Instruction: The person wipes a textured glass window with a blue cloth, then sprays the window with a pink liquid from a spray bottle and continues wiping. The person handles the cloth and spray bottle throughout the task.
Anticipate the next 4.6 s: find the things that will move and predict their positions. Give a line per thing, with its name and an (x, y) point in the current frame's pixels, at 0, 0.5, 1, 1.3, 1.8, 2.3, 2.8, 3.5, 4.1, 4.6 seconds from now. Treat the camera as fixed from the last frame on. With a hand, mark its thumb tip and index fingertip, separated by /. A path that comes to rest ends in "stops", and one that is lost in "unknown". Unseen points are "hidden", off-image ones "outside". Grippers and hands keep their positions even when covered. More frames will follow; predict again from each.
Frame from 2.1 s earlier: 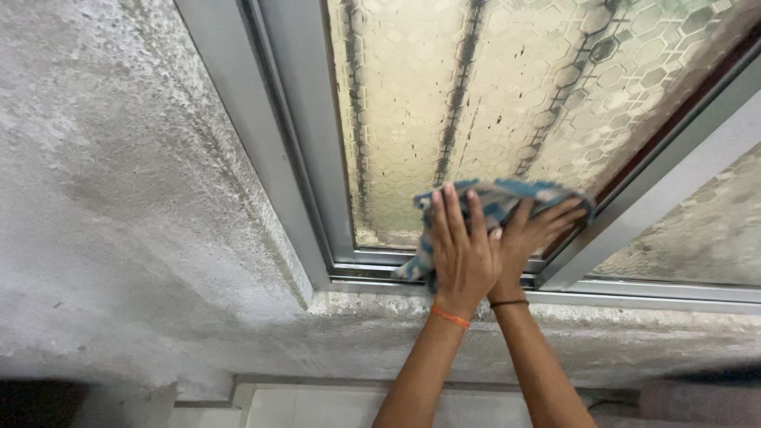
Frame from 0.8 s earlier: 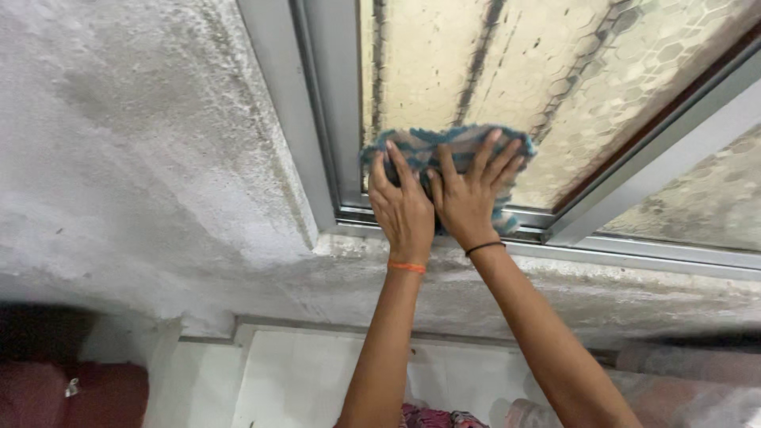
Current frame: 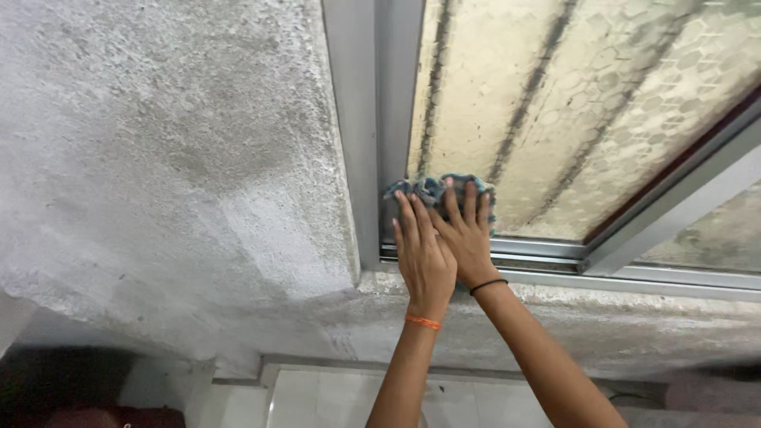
blue and white striped cloth: (440, 214) (429, 234) (430, 204) (434, 247) (444, 232) (435, 217) (430, 225) (500, 231) (527, 234) (533, 219)
left hand: (436, 226)/(415, 192) (421, 234)/(398, 205) (419, 211)/(400, 184) (434, 250)/(415, 232) (442, 222)/(422, 196) (423, 214)/(402, 185) (435, 223)/(413, 202) (516, 232)/(500, 198) (546, 232)/(554, 200) (514, 211)/(502, 181)
right hand: (429, 225)/(423, 195) (420, 239)/(423, 221) (417, 206)/(417, 180) (428, 247)/(418, 221) (447, 225)/(450, 199) (435, 216)/(433, 197) (438, 233)/(436, 208) (510, 238)/(522, 216) (537, 236)/(556, 217) (529, 210)/(542, 186)

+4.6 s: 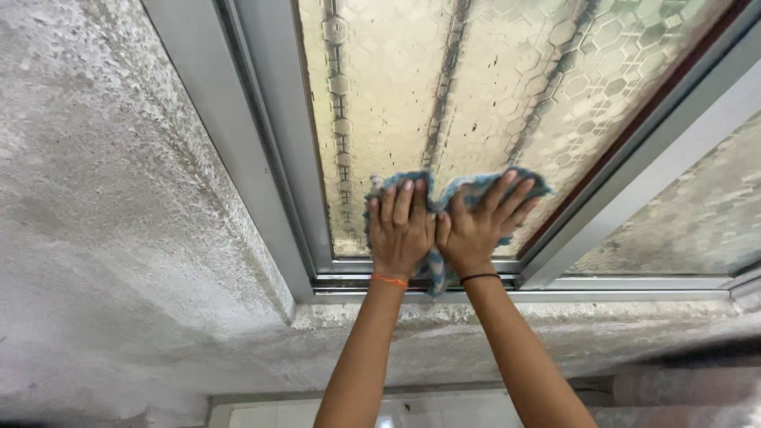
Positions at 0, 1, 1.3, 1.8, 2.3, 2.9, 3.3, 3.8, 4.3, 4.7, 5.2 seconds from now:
blue and white striped cloth: (449, 216) (387, 226) (372, 182) (370, 219) (347, 214) (345, 161) (392, 221) (438, 206) (490, 141) (468, 248) (499, 171)
left hand: (432, 209)/(417, 181) (380, 216)/(363, 191) (357, 170)/(336, 138) (363, 222)/(347, 201) (337, 216)/(314, 194) (337, 157)/(319, 117) (394, 229)/(383, 201) (441, 197)/(441, 166) (482, 135)/(485, 100) (473, 241)/(486, 215) (500, 163)/(508, 135)
right hand: (445, 207)/(458, 184) (389, 227)/(389, 210) (370, 178)/(369, 166) (369, 227)/(366, 207) (332, 221)/(328, 192) (343, 154)/(344, 121) (392, 230)/(395, 213) (446, 198)/(459, 186) (497, 136)/(524, 108) (472, 243)/(490, 223) (513, 159)/(539, 134)

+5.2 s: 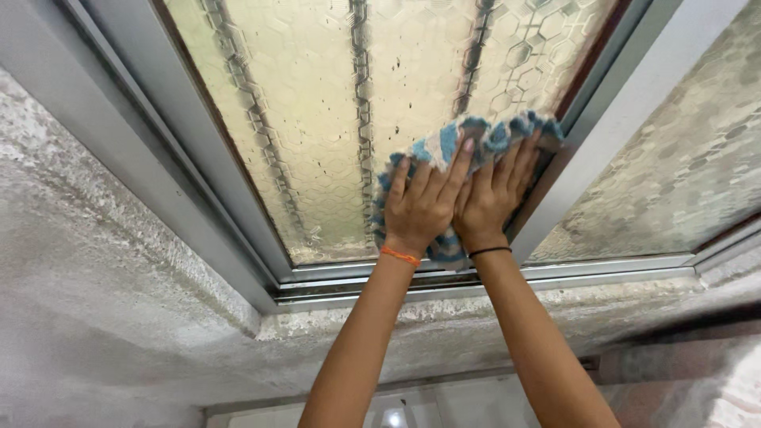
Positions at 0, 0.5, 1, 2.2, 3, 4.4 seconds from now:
blue and white striped cloth: (461, 184) (416, 170) (356, 229) (317, 227) (320, 253) (382, 237)
left hand: (460, 177)/(464, 149) (402, 162)/(398, 131) (346, 224)/(342, 202) (301, 209)/(290, 195) (307, 238)/(293, 218) (383, 232)/(385, 208)
right hand: (475, 170)/(498, 145) (419, 162)/(443, 132) (353, 221)/(356, 204) (307, 211)/(302, 194) (311, 245)/(304, 222) (389, 232)/(398, 206)

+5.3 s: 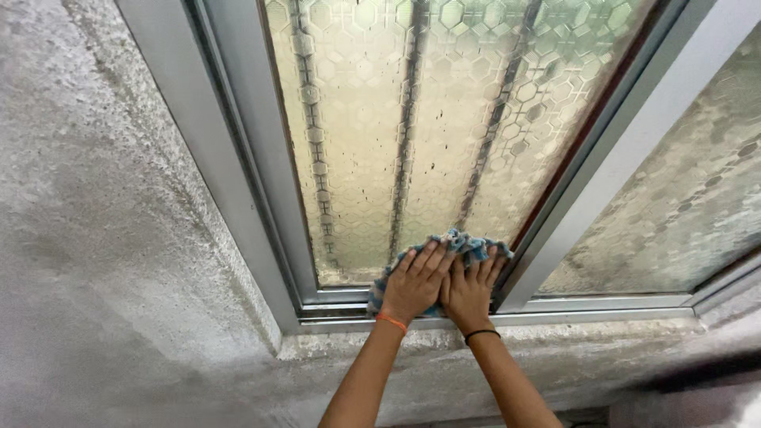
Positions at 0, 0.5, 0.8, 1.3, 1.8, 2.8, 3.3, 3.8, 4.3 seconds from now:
blue and white striped cloth: (442, 271) (482, 204) (457, 247) (417, 230) (380, 183) (340, 235) (317, 218) (331, 261) (323, 212)
left hand: (444, 270)/(453, 248) (490, 197)/(494, 168) (467, 241)/(473, 217) (413, 219)/(409, 194) (368, 180)/(356, 151) (324, 226)/(316, 205) (306, 222)/(297, 202) (323, 270)/(315, 245) (304, 217)/(292, 193)
right hand: (446, 273)/(459, 251) (490, 197)/(517, 171) (464, 242)/(481, 214) (419, 213)/(423, 185) (379, 177)/(378, 149) (332, 228)/(330, 211) (306, 221)/(303, 193) (323, 267)/(318, 244) (309, 200)/(304, 173)

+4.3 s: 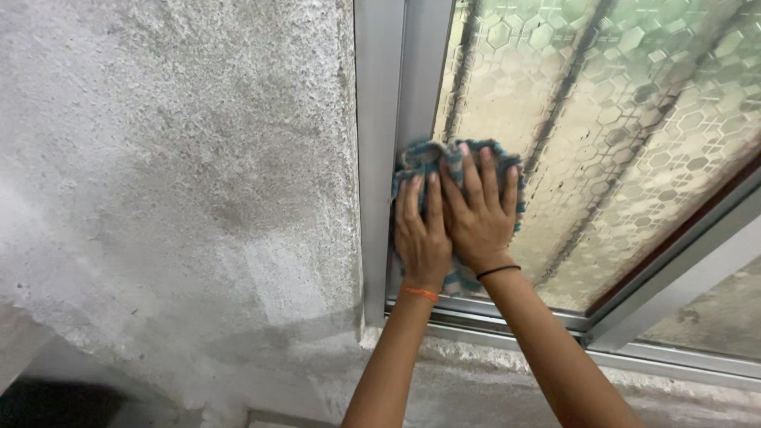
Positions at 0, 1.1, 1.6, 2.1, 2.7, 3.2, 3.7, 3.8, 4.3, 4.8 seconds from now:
blue and white striped cloth: (457, 208) (434, 294) (517, 243) (534, 266) (578, 278) (640, 218) (619, 222) (631, 185) (559, 279) (544, 238)
left hand: (434, 210)/(431, 183) (423, 298)/(420, 275) (514, 243)/(521, 215) (536, 265)/(553, 239) (573, 278)/(601, 258) (640, 220)/(669, 188) (608, 220)/(641, 192) (623, 185)/(647, 151) (550, 272)/(572, 250) (542, 234)/(541, 206)
right hand: (445, 194)/(446, 166) (426, 291)/(422, 270) (520, 240)/(530, 210) (537, 264)/(554, 237) (581, 274)/(607, 250) (643, 212)/(674, 181) (628, 212)/(649, 185) (643, 179)/(658, 150) (560, 267)/(573, 245) (545, 229)/(551, 204)

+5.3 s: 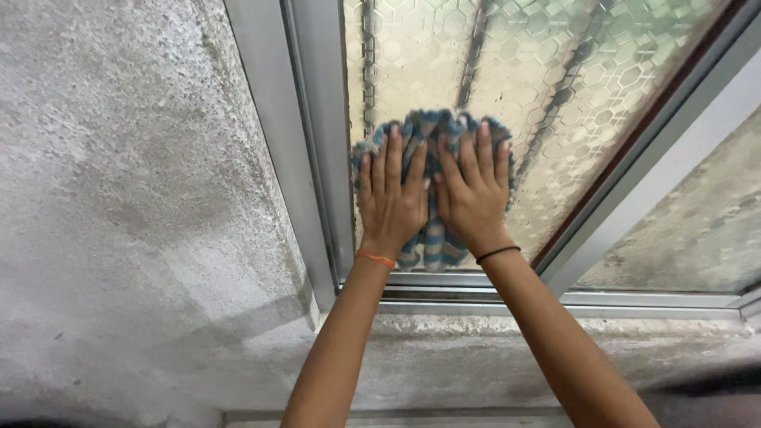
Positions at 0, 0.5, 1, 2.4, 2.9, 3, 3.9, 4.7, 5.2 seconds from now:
blue and white striped cloth: (433, 184) (420, 274) (419, 171) (417, 181) (442, 237) (481, 164) (550, 162) (481, 153) (471, 153)
left hand: (422, 183)/(418, 150) (414, 272)/(412, 252) (408, 170)/(399, 138) (398, 175)/(392, 152) (434, 227)/(432, 198) (469, 169)/(474, 133) (563, 156)/(586, 118) (472, 142)/(478, 101) (470, 141)/(459, 101)
right hand: (441, 178)/(445, 147) (417, 272)/(419, 249) (420, 166)/(423, 134) (408, 164)/(405, 135) (441, 225)/(441, 197) (486, 164)/(494, 124) (565, 158)/(603, 122) (482, 133)/(504, 85) (483, 130)/(484, 91)

